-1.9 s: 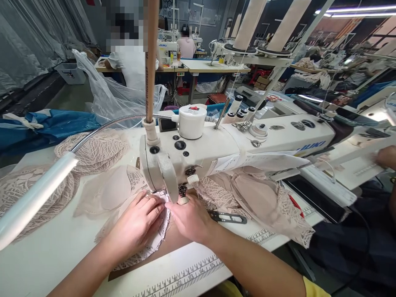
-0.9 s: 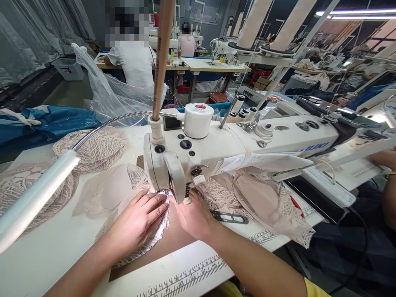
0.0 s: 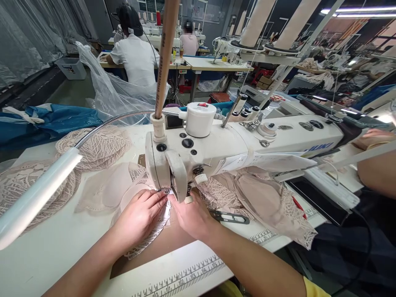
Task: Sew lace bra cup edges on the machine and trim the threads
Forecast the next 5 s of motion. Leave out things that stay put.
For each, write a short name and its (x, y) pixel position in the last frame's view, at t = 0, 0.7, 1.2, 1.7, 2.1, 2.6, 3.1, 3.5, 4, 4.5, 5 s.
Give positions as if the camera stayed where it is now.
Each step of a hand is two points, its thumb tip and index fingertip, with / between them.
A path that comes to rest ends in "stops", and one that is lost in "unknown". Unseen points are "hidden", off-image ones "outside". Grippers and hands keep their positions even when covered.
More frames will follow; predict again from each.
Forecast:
beige lace bra cup: (141, 219) (144, 209) (144, 202) (142, 204) (141, 206) (142, 210) (142, 209) (140, 198) stops
left hand: (159, 208)/(172, 199) (161, 202)/(165, 200) (153, 230)/(161, 208) unknown
right hand: (177, 203)/(171, 200) (178, 203)/(169, 201) (180, 202)/(170, 201) (177, 218)/(165, 219) (175, 223)/(165, 225) (177, 223)/(167, 226) (179, 208)/(171, 210) (178, 206)/(172, 208) (181, 209)/(168, 202) (180, 209)/(169, 202) (183, 215)/(172, 211)

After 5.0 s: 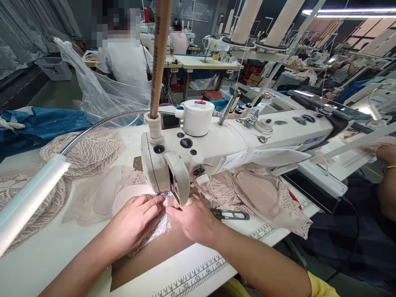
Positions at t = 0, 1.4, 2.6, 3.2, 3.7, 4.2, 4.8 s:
beige lace bra cup: (136, 200) (137, 199) (136, 199) (136, 197) (135, 196) (130, 193) (124, 191)
left hand: (156, 215)/(162, 214) (157, 220)/(158, 221) (158, 223)/(167, 220) (157, 219)/(168, 211) (157, 212)/(161, 211) (156, 208)/(168, 203) (150, 204)/(161, 198)
right hand: (183, 216)/(172, 214) (177, 218)/(177, 222) (182, 225)/(172, 227) (179, 223)/(173, 223) (181, 221)/(174, 221) (179, 208)/(170, 204) (178, 205)/(167, 201)

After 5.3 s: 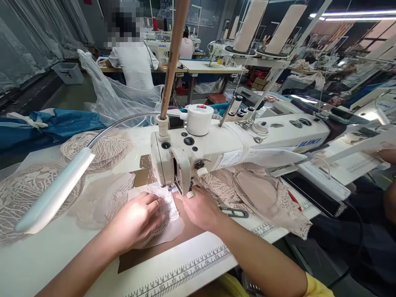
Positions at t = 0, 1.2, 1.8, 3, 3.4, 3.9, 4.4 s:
beige lace bra cup: (153, 216) (144, 209) (135, 203) (128, 195) (123, 190) (121, 188) (149, 235)
left hand: (163, 214)/(166, 206) (165, 210)/(171, 202) (162, 209)/(171, 203) (157, 204)/(170, 199) (153, 198)/(165, 195) (156, 200)/(159, 187) (162, 264)/(174, 266)
right hand: (187, 200)/(178, 197) (183, 211)/(177, 209) (180, 216)/(179, 217) (181, 212)/(172, 204) (180, 208)/(170, 199) (202, 213)/(197, 214) (228, 212)/(216, 206)

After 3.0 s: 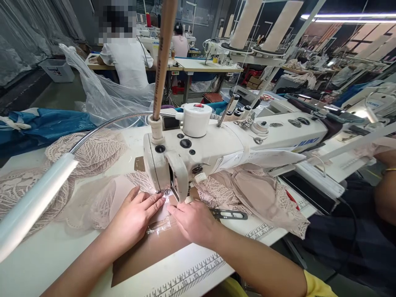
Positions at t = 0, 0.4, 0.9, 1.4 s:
beige lace bra cup: (121, 201) (116, 196) (113, 194) (144, 246)
left hand: (152, 210)/(166, 204) (149, 203)/(161, 199) (151, 205)/(155, 191) (158, 278)/(171, 278)
right hand: (178, 216)/(169, 209) (177, 213)/(166, 204) (200, 218)/(195, 218) (227, 215)/(214, 209)

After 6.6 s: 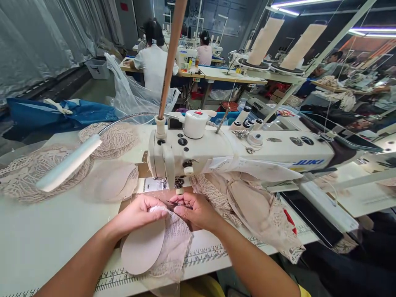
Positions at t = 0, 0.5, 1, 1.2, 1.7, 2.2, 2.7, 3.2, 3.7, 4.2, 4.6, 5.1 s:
beige lace bra cup: (155, 243) (155, 245) (162, 244) (161, 243) (162, 243) (162, 244) (167, 247) (146, 270) (150, 263) (154, 259) (183, 265) (187, 263)
beige lace bra cup: (111, 181) (111, 181) (111, 181) (111, 181) (111, 181) (111, 181) (111, 181) (111, 181) (111, 181) (111, 181) (113, 214) (119, 229)
black thread snips: (178, 204) (175, 210) (178, 209) (175, 205) (178, 209) (178, 208) (181, 206) (175, 224) (171, 217) (174, 200) (177, 235) (163, 201)
left hand: (168, 211)/(157, 220) (170, 217)/(158, 225) (166, 215)/(160, 219) (167, 213)/(163, 220) (168, 211)/(165, 221) (169, 213)/(167, 222) (144, 216)/(147, 209) (154, 224)/(151, 229) (160, 222)/(162, 227) (144, 213)/(142, 205) (133, 191)/(131, 187) (135, 196)/(134, 197)
right hand: (174, 210)/(169, 202) (169, 214)/(166, 211) (170, 213)/(169, 212) (173, 209)/(170, 204) (173, 215)/(170, 209) (172, 210)/(169, 208) (177, 213)/(179, 216) (171, 234)/(173, 232) (166, 223)/(161, 217) (171, 210)/(169, 199) (186, 237)/(182, 242) (153, 212)/(158, 213)

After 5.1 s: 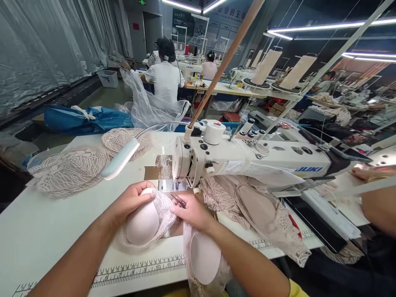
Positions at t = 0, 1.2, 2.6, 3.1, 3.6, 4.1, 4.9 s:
beige lace bra cup: (146, 221) (156, 242) (152, 237) (154, 231) (155, 229) (155, 234) (156, 234)
black thread snips: (179, 200) (180, 209) (178, 206) (182, 203) (183, 203) (182, 203) (177, 206)
left hand: (157, 193)/(154, 195) (172, 211)/(167, 220) (162, 208)/(154, 213) (156, 199)/(147, 206) (146, 184)/(147, 196) (170, 207)/(166, 213) (172, 208)/(166, 216)
right hand: (171, 209)/(175, 211) (175, 214)/(173, 210) (172, 210)/(172, 215) (176, 206)/(178, 212) (177, 204)/(179, 212) (175, 205)/(170, 201) (173, 209)/(169, 205)

